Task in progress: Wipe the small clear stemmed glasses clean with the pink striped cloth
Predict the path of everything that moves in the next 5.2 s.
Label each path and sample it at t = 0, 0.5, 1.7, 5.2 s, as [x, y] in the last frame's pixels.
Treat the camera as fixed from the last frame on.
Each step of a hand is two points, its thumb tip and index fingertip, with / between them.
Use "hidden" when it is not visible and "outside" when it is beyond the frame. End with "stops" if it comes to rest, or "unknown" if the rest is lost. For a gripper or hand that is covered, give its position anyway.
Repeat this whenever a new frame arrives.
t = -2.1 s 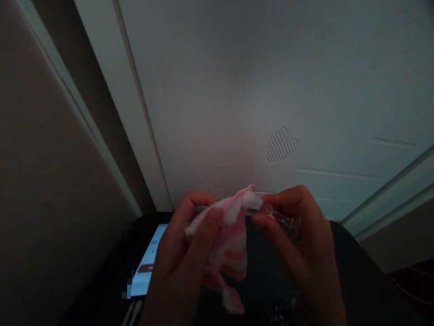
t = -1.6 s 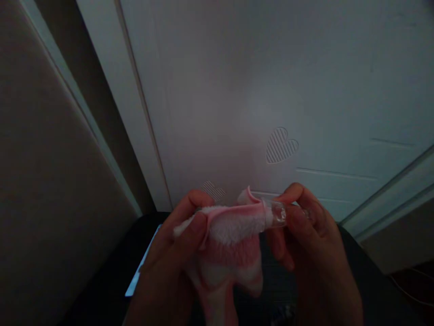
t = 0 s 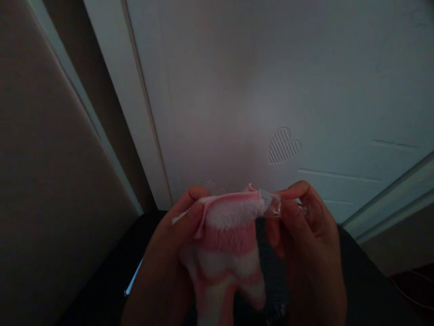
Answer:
pink and white striped cloth: [226, 249] [214, 240] [217, 240] [213, 245]
small clear stemmed glass: [278, 206] [265, 209] [271, 206] [294, 222]
left hand: [207, 200]/[211, 218] [211, 208]/[211, 212] [209, 195]/[210, 205] [203, 201]/[209, 206]
right hand: [281, 199]/[280, 209] [249, 216]/[260, 208] [262, 202]/[269, 203] [282, 223]/[292, 221]

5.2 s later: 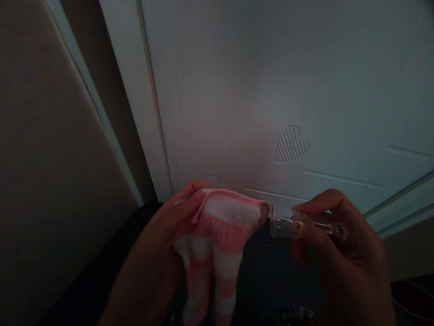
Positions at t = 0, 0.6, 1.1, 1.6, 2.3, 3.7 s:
pink and white striped cloth: [217, 243] [220, 245] [246, 252] [249, 240] [223, 264] [233, 249]
small clear stemmed glass: [304, 225] [290, 264] [326, 250] [318, 226] [300, 259] [276, 207]
left hand: [208, 196]/[214, 201] [215, 199]/[214, 204] [234, 215]/[224, 201] [227, 208]/[230, 208] [245, 213]/[252, 215] [255, 217]/[256, 207]
right hand: [290, 225]/[302, 224] [277, 278]/[284, 258] [335, 242]/[322, 235] [322, 218]/[323, 224] [310, 243]/[305, 248] [266, 204]/[273, 207]

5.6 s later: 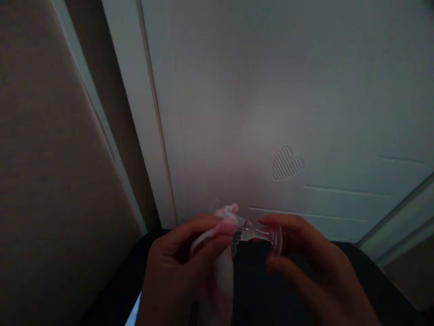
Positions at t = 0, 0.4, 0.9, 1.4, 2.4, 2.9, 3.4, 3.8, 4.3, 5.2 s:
pink and white striped cloth: hidden [225, 275] [237, 265] [228, 266] [223, 279] [225, 272] [224, 278] [221, 282] [224, 284] [221, 290]
small clear stemmed glass: [250, 232] [264, 233] [281, 230] [268, 225] [255, 242] [264, 237] [259, 241] [253, 234] [263, 237] [260, 232]
right hand: [266, 255]/[261, 226] [277, 247]/[283, 267] [278, 246]/[271, 291] [295, 234]/[288, 208] [282, 263]/[288, 219] [279, 259]/[276, 243] [281, 245]/[278, 280] [276, 267]/[270, 221] [279, 245]/[274, 261] [284, 240]/[276, 235]

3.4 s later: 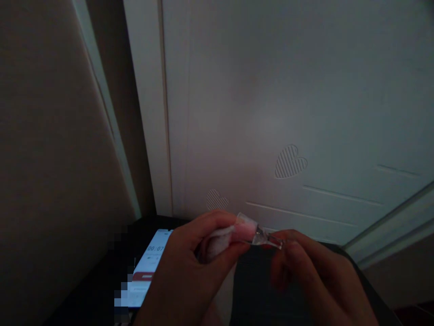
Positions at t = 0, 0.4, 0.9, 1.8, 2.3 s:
pink and white striped cloth: [222, 267] [218, 271] [220, 274] [218, 279] [215, 280]
small clear stemmed glass: [260, 235] [254, 228] [263, 232] [261, 227] [260, 230]
left hand: [249, 237]/[252, 228] [242, 229]/[241, 221] [245, 239]/[244, 225] [244, 237]/[242, 221] [246, 229]/[244, 223]
right hand: [283, 241]/[275, 275] [273, 262]/[272, 217] [280, 241]/[272, 256] [284, 237]/[276, 231] [281, 242]/[280, 208]

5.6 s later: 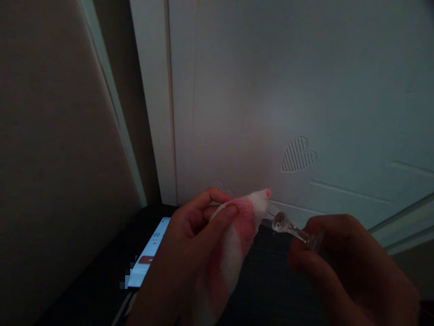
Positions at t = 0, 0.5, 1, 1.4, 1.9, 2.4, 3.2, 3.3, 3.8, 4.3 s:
pink and white striped cloth: [227, 249] [230, 251] [234, 250] [231, 246] [239, 255] [236, 264] [230, 235] [229, 233] [258, 254] [255, 259]
small clear stemmed glass: hidden hidden [293, 223] [281, 223] [293, 233] [280, 232] [271, 213] [269, 214] [293, 237] [292, 245]
left hand: [239, 206]/[235, 217] [240, 206]/[234, 217] [246, 209]/[242, 219] [242, 206]/[240, 207] [265, 224]/[256, 211] [253, 228]/[245, 199] [237, 221]/[221, 201] [232, 221]/[222, 203] [271, 277]/[258, 200] [270, 252]/[242, 178]

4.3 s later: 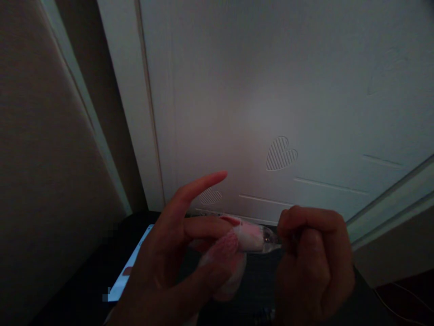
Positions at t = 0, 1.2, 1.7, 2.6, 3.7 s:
pink and white striped cloth: [229, 255] [229, 255] [212, 239] [214, 242] [233, 270]
small clear stemmed glass: [269, 239] [268, 235] [251, 206] [258, 225] [269, 243]
left hand: [243, 247]/[220, 179] [231, 253]/[236, 214] [225, 224]/[195, 172] [230, 253]/[205, 179] [248, 245]/[236, 189]
right hand: [299, 223]/[280, 231] [303, 210]/[291, 210] [295, 192]/[260, 203] [276, 250]/[275, 217] [311, 197]/[281, 188]

